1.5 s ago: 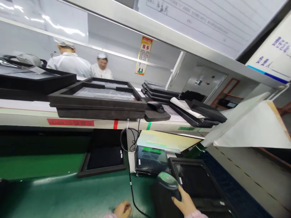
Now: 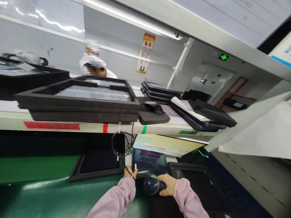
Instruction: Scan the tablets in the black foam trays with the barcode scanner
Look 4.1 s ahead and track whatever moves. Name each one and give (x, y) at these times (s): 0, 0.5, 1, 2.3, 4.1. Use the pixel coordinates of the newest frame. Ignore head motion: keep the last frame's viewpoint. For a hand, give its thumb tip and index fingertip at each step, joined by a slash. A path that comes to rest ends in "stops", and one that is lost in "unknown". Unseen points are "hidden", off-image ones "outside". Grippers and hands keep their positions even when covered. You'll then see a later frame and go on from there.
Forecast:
black barcode scanner: (154, 185) outside outside outside (180, 181)
black tablet in clear film: (151, 163) (151, 163) (151, 163) hidden (110, 217)
right hand: (161, 195)/(156, 187) outside outside outside (185, 189)/(181, 180)

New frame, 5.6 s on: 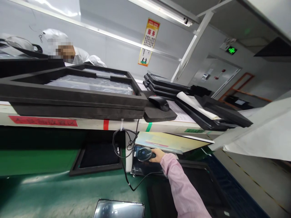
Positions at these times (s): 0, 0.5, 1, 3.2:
black barcode scanner: (146, 154) (153, 190) (164, 204) (145, 163)
black tablet in clear film: (148, 161) (148, 161) (151, 163) (124, 214)
right hand: (150, 161)/(147, 155) (162, 201)/(154, 188) outside/(165, 202) (151, 170)/(147, 162)

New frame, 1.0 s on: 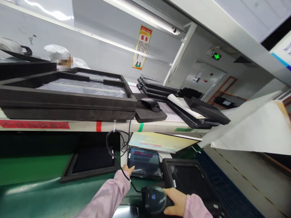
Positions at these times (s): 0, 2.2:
black barcode scanner: (157, 200) (138, 163)
black tablet in clear film: (145, 163) (118, 216)
left hand: (133, 166)/(129, 168) (111, 191)/(115, 189)
right hand: (166, 215)/(157, 198) (145, 169)/(141, 162)

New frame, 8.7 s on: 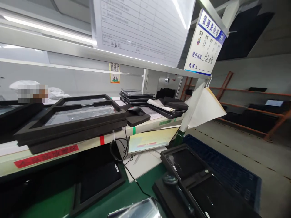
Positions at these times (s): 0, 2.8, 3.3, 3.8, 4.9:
black barcode scanner: (177, 189) (175, 199) (154, 204) (148, 197) (150, 203)

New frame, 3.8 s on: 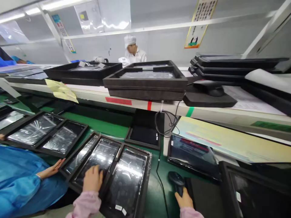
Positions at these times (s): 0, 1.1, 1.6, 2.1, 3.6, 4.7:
black foam tray holding two tablets: (110, 174) (110, 152) (103, 159) (126, 178) stops
right hand: (176, 191)/(179, 186) (120, 194)/(127, 181) (120, 195)/(124, 184) (161, 202)/(161, 190) (163, 196)/(166, 187) unknown

